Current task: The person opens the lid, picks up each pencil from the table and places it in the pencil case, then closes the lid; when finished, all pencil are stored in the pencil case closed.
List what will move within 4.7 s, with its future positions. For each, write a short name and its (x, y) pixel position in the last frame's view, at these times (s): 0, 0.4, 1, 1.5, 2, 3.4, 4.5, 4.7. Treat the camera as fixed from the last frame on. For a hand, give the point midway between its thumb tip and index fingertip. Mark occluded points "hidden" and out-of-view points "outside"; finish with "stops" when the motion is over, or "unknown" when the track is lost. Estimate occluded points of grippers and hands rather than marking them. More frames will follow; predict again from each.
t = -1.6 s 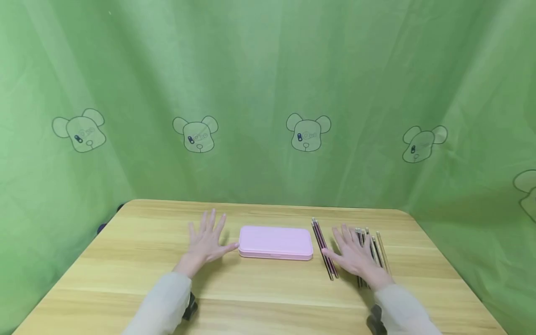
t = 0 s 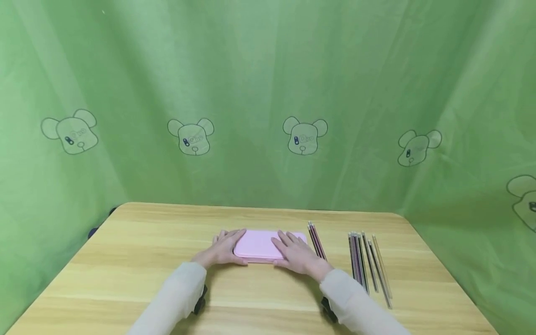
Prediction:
right hand: (285, 248) (283, 249) (284, 246) (283, 244) (284, 244) (312, 232) (314, 235) (313, 240)

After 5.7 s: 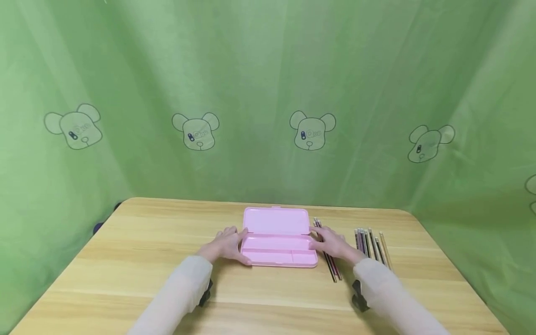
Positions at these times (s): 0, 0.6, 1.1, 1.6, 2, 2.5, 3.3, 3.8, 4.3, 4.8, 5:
red striped pencil: (336, 265) (336, 265) (336, 265) (331, 254) (335, 255) (337, 254) (305, 238) (280, 243) (275, 247) stops
right hand: (321, 233) (335, 233) (341, 240) (340, 243) (342, 245) (344, 244) (321, 238) (302, 243) (296, 245) stops

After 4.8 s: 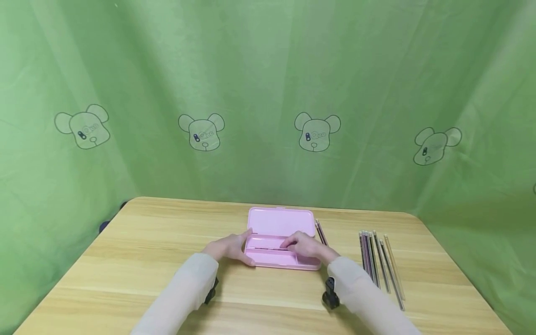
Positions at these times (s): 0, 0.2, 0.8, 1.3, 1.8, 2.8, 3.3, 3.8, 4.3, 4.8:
red striped pencil: (322, 234) (322, 234) (322, 234) (322, 234) (322, 234) (334, 248) (336, 245) (319, 223) (295, 239) (281, 244)
right hand: (298, 247) (297, 248) (298, 242) (315, 235) (334, 233) (344, 245) (347, 241) (337, 229) (314, 240) (303, 244)

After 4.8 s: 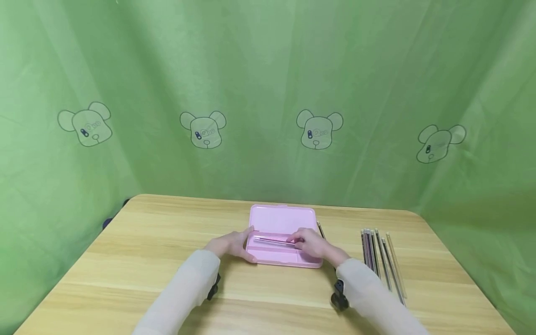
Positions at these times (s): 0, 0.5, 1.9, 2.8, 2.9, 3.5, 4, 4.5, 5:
black pencil: (321, 230) (321, 230) (321, 230) (321, 230) (321, 230) (329, 252) (333, 252) (336, 239) (299, 238)
right hand: (304, 242) (304, 242) (302, 243) (324, 235) (330, 235) (339, 246) (343, 248) (346, 237) (318, 240)

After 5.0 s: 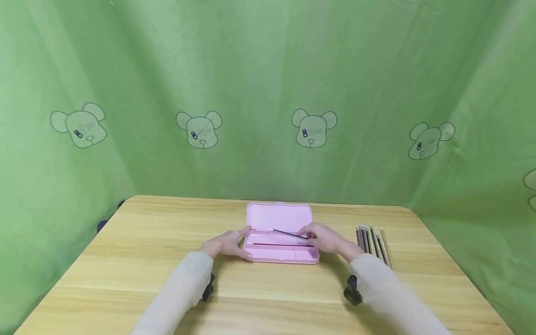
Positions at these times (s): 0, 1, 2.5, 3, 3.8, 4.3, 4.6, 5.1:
black pencil: (296, 235) (277, 240) stops
yellow pencil: (387, 250) (387, 250) (387, 250) (387, 250) (391, 259) (395, 261) (393, 257) (392, 256)
right hand: (314, 237) (296, 239) (323, 227) (352, 232) (392, 247) (402, 251) stops

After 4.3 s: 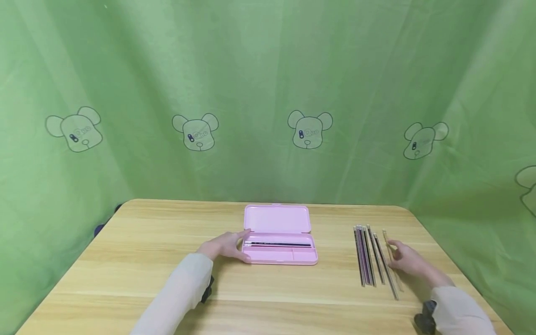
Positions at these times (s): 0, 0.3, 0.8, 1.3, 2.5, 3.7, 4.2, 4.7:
yellow pencil: (392, 260) (390, 256) (389, 255) (358, 235) (279, 235) (276, 242) stops
right hand: (399, 250) (401, 253) (401, 253) (376, 241) (304, 236) (294, 237) (316, 235) (341, 235)

